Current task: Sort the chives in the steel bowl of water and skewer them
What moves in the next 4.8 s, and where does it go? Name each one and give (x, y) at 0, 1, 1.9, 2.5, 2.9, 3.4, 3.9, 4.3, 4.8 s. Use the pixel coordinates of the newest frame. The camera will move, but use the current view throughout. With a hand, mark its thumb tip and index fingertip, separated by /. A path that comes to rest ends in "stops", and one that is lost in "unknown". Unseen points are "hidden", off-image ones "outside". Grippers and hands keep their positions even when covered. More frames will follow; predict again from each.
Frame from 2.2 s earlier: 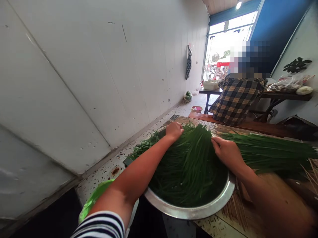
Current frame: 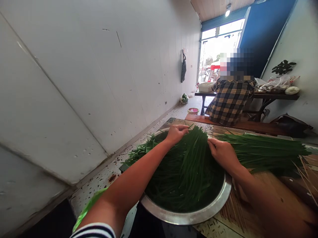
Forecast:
left hand: (189, 130)/(190, 128) (179, 133)/(179, 133) (187, 128)/(188, 129) (189, 128)/(190, 128) (191, 130)/(194, 129) (180, 134)/(179, 135) (180, 135)/(180, 135) (180, 130)/(181, 130) (185, 129)/(187, 128)

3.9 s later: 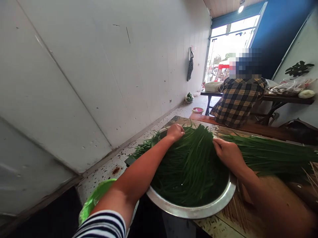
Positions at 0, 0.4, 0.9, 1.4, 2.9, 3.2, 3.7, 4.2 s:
left hand: (184, 133)/(184, 133) (184, 128)/(186, 128) (190, 128)/(192, 127) (192, 128)/(194, 127) (188, 131)/(191, 128) (190, 127)/(192, 127) (192, 128)/(194, 127) (194, 130)/(198, 128)

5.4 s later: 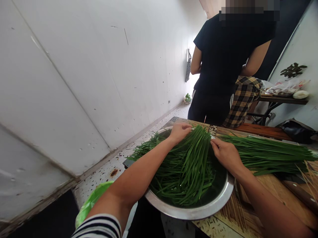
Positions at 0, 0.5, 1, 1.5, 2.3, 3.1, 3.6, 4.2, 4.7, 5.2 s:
left hand: (190, 129)/(192, 128) (189, 128)/(192, 127) (190, 129)/(193, 127) (188, 128)/(191, 127) (181, 133)/(180, 133) (189, 128)/(191, 127) (189, 128)/(190, 128) (191, 129)/(192, 127) (191, 129)/(193, 127) (191, 125)/(194, 125)

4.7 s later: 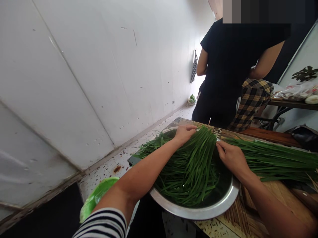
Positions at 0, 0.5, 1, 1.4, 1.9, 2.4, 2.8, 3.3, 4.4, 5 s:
bunch of chives on a bamboo skewer: (203, 151) (202, 148) (206, 146) (198, 142) (232, 97) (272, 107) (270, 157) (273, 156) hidden hidden
thin bamboo skewer: hidden hidden hidden hidden hidden hidden hidden hidden (255, 177) (205, 139)
left hand: (195, 130)/(198, 128) (196, 126)/(199, 126) (214, 132)/(215, 136) (203, 123)/(204, 128) (200, 148)/(200, 148) (195, 147)/(195, 149) (198, 148)/(194, 150) (195, 146)/(192, 149) (185, 135)/(184, 135) (186, 132)/(186, 130)
right hand: (217, 145)/(214, 144) (217, 143)/(213, 142) (223, 140)/(215, 138) (224, 138)/(217, 137) (272, 104)/(260, 103) (309, 115)/(293, 117) (301, 158)/(294, 160) (257, 182)/(257, 184) (255, 182)/(254, 186) (210, 146)/(204, 142)

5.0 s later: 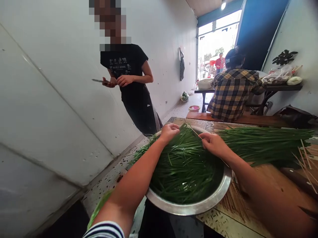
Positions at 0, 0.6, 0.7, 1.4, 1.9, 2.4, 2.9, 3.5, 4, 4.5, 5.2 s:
left hand: (180, 131)/(179, 129) (180, 129)/(179, 128) (181, 129)/(180, 128) (182, 127)/(182, 127) (182, 128)/(183, 127) (184, 128)/(183, 127) (190, 132)/(190, 132) (186, 135)/(187, 135) (185, 130)/(184, 128) (184, 132)/(185, 128) (185, 139)/(185, 137)
right hand: (203, 141)/(198, 138) (202, 138)/(198, 137) (202, 138)/(197, 136) (201, 143)/(194, 140) (201, 143)/(194, 140) (201, 143)/(194, 140) (201, 140)/(196, 140) (204, 144)/(201, 146) stops

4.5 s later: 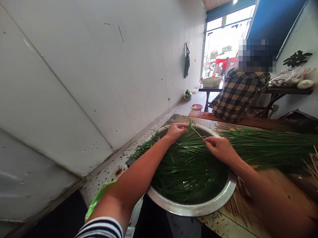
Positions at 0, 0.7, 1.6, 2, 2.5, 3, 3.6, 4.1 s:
left hand: (188, 130)/(189, 126) (188, 137)/(188, 136) (185, 127)/(185, 127) stops

